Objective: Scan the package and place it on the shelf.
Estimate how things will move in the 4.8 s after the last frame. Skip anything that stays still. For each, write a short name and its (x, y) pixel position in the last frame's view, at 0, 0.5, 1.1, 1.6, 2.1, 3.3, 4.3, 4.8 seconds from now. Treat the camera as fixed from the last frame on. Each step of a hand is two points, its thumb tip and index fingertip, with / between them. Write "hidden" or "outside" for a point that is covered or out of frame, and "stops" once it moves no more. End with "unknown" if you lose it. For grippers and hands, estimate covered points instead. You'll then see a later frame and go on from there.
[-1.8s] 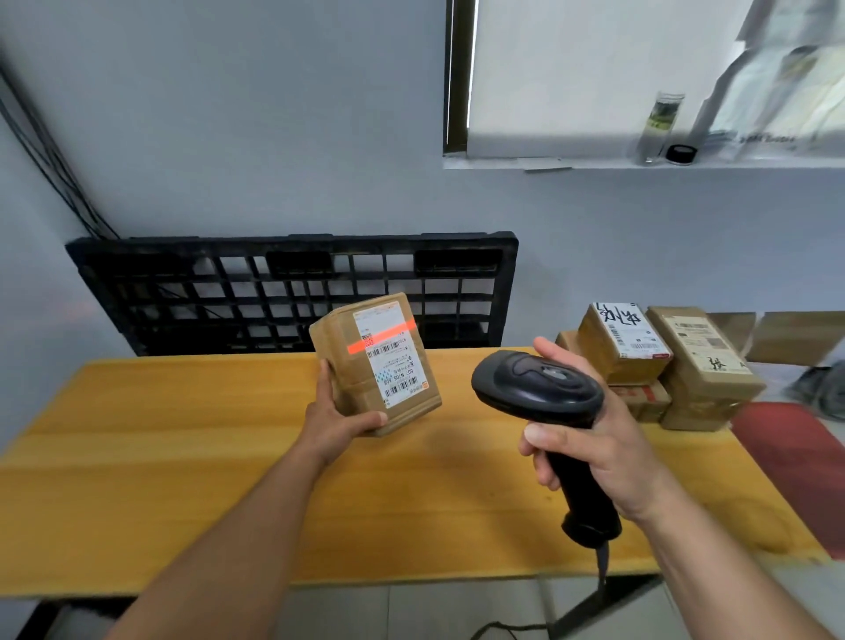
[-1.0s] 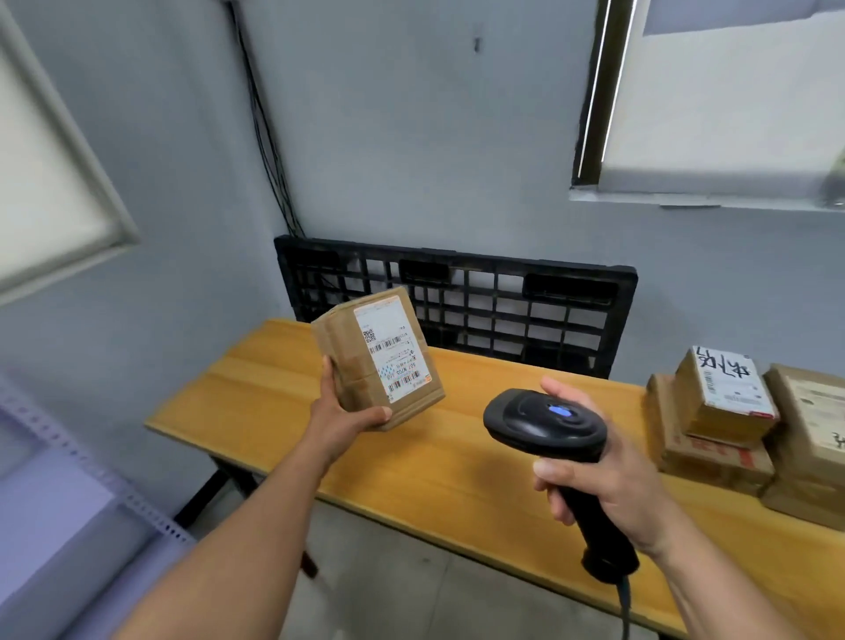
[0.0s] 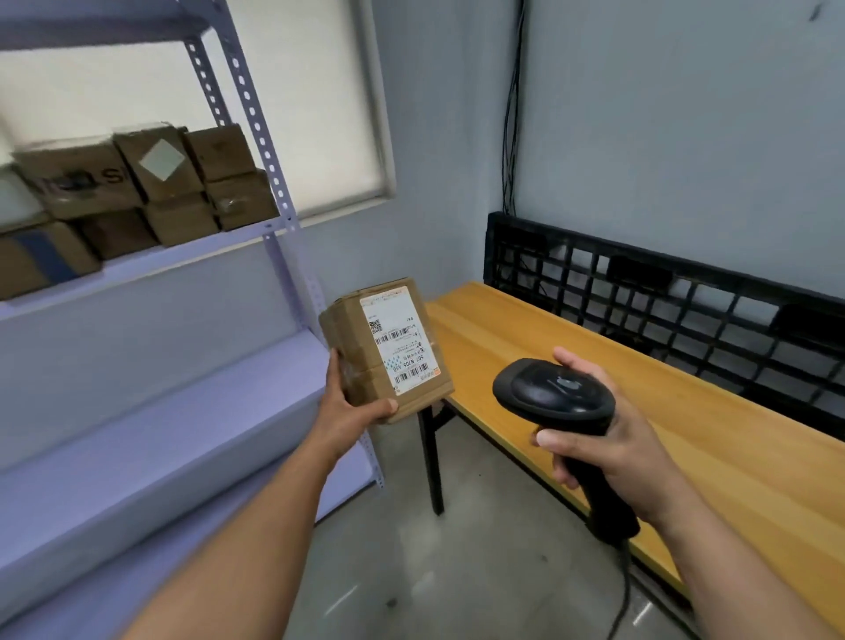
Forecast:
black handheld barcode scanner: (565, 416) (226, 410) outside outside outside outside (438, 611) outside
brown box with white printed label: (387, 350) (71, 377) outside outside outside outside hidden hidden
left hand: (402, 407)/(339, 346) (93, 426)/(61, 387) outside outside outside outside (398, 508)/(378, 405) (763, 551)/(737, 418)
right hand: (530, 448)/(548, 351) (194, 448)/(220, 344) outside outside outside outside (382, 620)/(478, 509) outside

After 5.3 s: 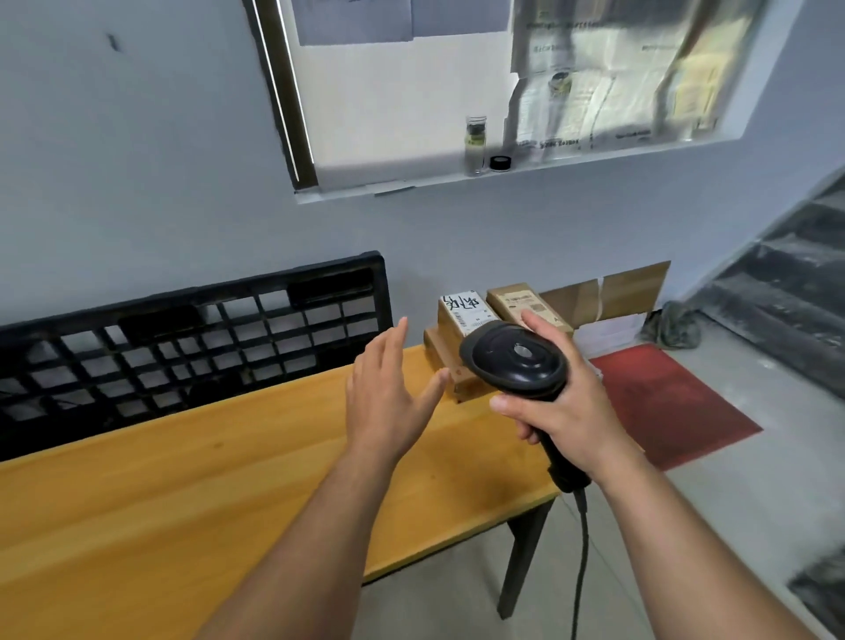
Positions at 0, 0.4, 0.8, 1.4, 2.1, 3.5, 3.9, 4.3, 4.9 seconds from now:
black handheld barcode scanner: (524, 377) (535, 335) (533, 291) (505, 306) (458, 282) (447, 293) (421, 304) (351, 366) (116, 638)
small yellow-taped box with handwritten label: (465, 321) (465, 321) (465, 321) (461, 315) (345, 290) (265, 340) (242, 390) (134, 487) outside
left hand: (446, 364)/(399, 310) (466, 332)/(428, 290) (458, 302)/(428, 283) (465, 321)/(452, 320) (373, 321)/(314, 288) (300, 371)/(226, 355) (233, 391)/(195, 396) (81, 499)/(50, 503) outside
right hand: (490, 403)/(517, 309) (508, 358)/(529, 282) (511, 309)/(529, 250) (490, 320)/(492, 276) (449, 299)/(436, 240) (448, 311)/(406, 268) (437, 330)/(366, 274) (364, 405)/(280, 326) outside

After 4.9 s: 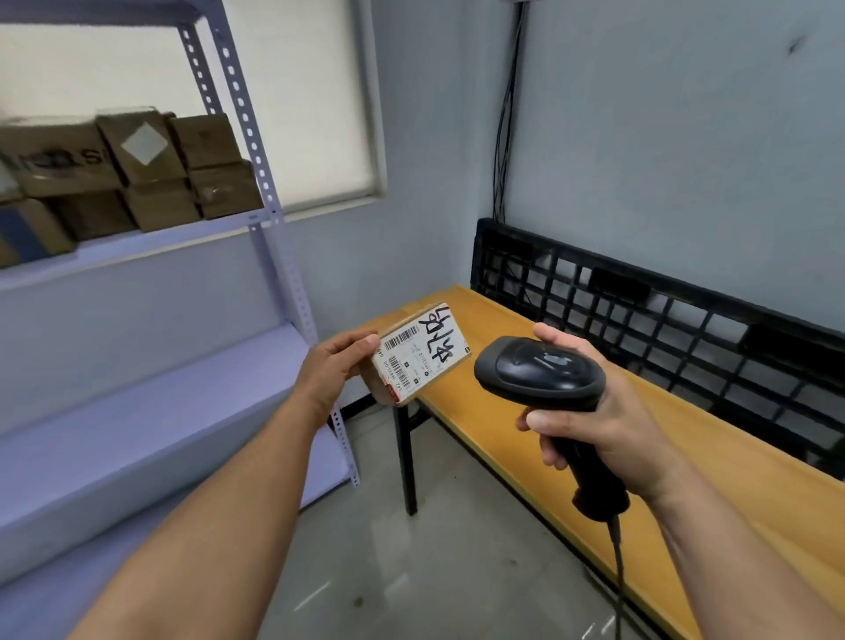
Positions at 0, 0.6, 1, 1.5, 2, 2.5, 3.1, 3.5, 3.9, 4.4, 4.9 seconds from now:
black handheld barcode scanner: (551, 393) (344, 387) (140, 344) outside outside outside outside outside outside (248, 356) (464, 429)
small yellow-taped box with handwritten label: (415, 355) (244, 385) (84, 337) outside outside outside outside outside outside hidden hidden
left hand: (376, 343)/(381, 337) (190, 385)/(196, 377) (10, 354)/(9, 342) outside outside outside outside outside outside (240, 352)/(230, 311) (447, 401)/(446, 347)
right hand: (526, 428)/(528, 327) (321, 423)/(318, 340) (119, 374)/(122, 298) outside outside outside outside outside outside (219, 380)/(261, 294) (414, 436)/(491, 365)

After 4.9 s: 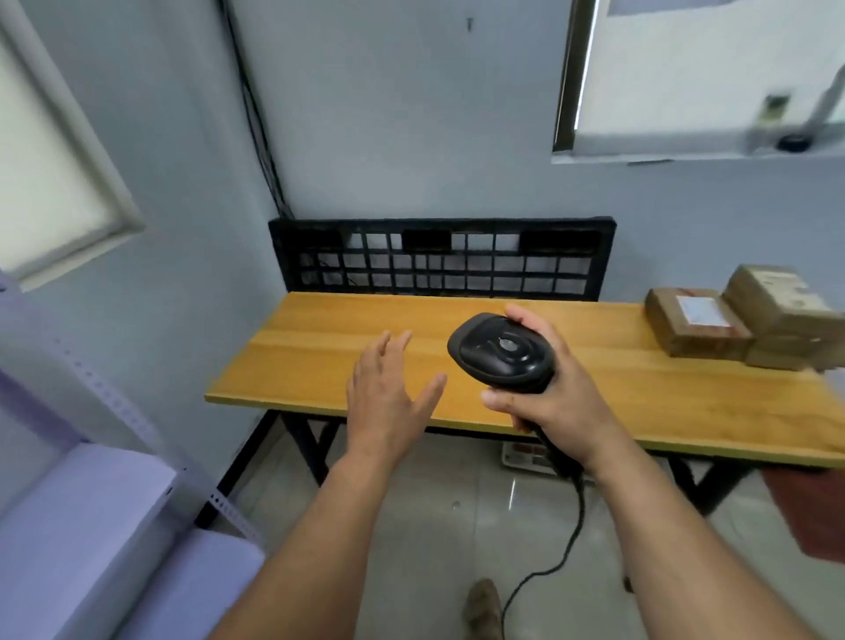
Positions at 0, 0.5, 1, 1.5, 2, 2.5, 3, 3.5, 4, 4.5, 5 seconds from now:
black handheld barcode scanner: (511, 368) (657, 306) (684, 268) (742, 294) (751, 322) (744, 321) (722, 318) (670, 298) (630, 274) (661, 271) (647, 301)
flat brown box with red stripe: (696, 323) (696, 323) (696, 323) (696, 323) (696, 323) (686, 324) (658, 318) (579, 289) (517, 273) (521, 274) (511, 320)
left hand: (441, 371)/(404, 327) (575, 310)/(553, 278) (611, 276)/(595, 251) (652, 294)/(636, 274) (686, 309)/(660, 297) (673, 330)/(649, 316) (657, 315)/(630, 305) (565, 287)/(554, 267) (499, 264)/(495, 243) (499, 266)/(497, 245) (484, 325)/(481, 297)
right hand: (471, 403)/(497, 306) (622, 327)/(658, 257) (653, 281)/(690, 229) (712, 308)/(750, 259) (723, 334)/(750, 297) (715, 332)/(747, 297) (701, 320)/(716, 297) (654, 306)/(655, 273) (614, 290)/(608, 246) (660, 289)/(629, 247) (654, 322)/(609, 280)

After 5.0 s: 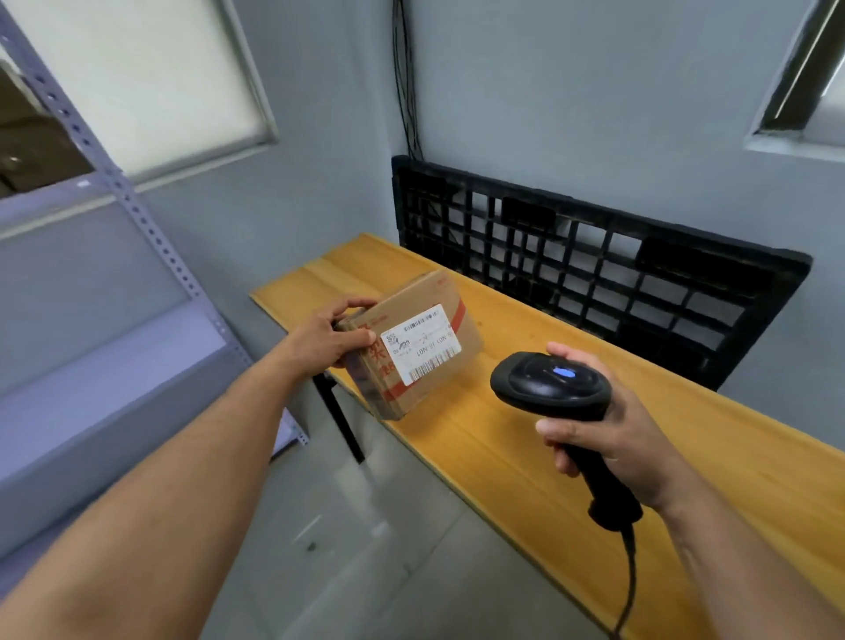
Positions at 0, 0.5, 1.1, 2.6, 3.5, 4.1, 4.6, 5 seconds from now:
black handheld barcode scanner: (561, 404) (390, 404) outside outside outside outside outside outside
flat brown box with red stripe: (411, 344) (282, 344) outside outside outside outside outside hidden
left hand: (373, 337)/(379, 306) (241, 364)/(211, 314) outside outside outside outside outside outside
right hand: (529, 437)/(540, 348) (362, 443)/(372, 343) outside outside outside outside outside outside

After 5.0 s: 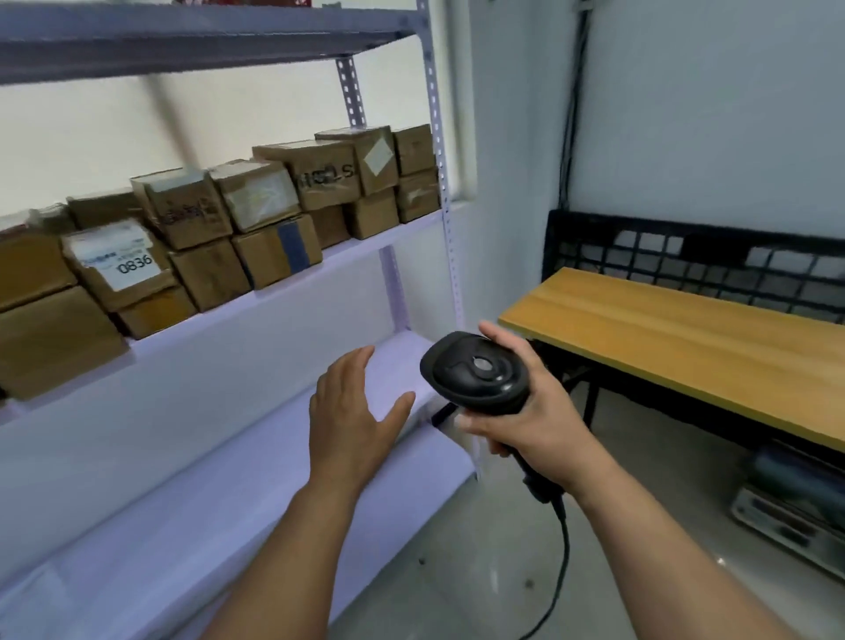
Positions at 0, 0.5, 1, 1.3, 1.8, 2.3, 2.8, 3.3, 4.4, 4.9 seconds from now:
black handheld barcode scanner: (485, 388) outside outside outside outside outside outside outside outside outside
left hand: (408, 391)/(368, 349) (717, 393)/(673, 329) outside outside outside outside outside outside outside outside
right hand: (460, 422)/(475, 327) (804, 442)/outside outside outside outside outside outside outside outside outside

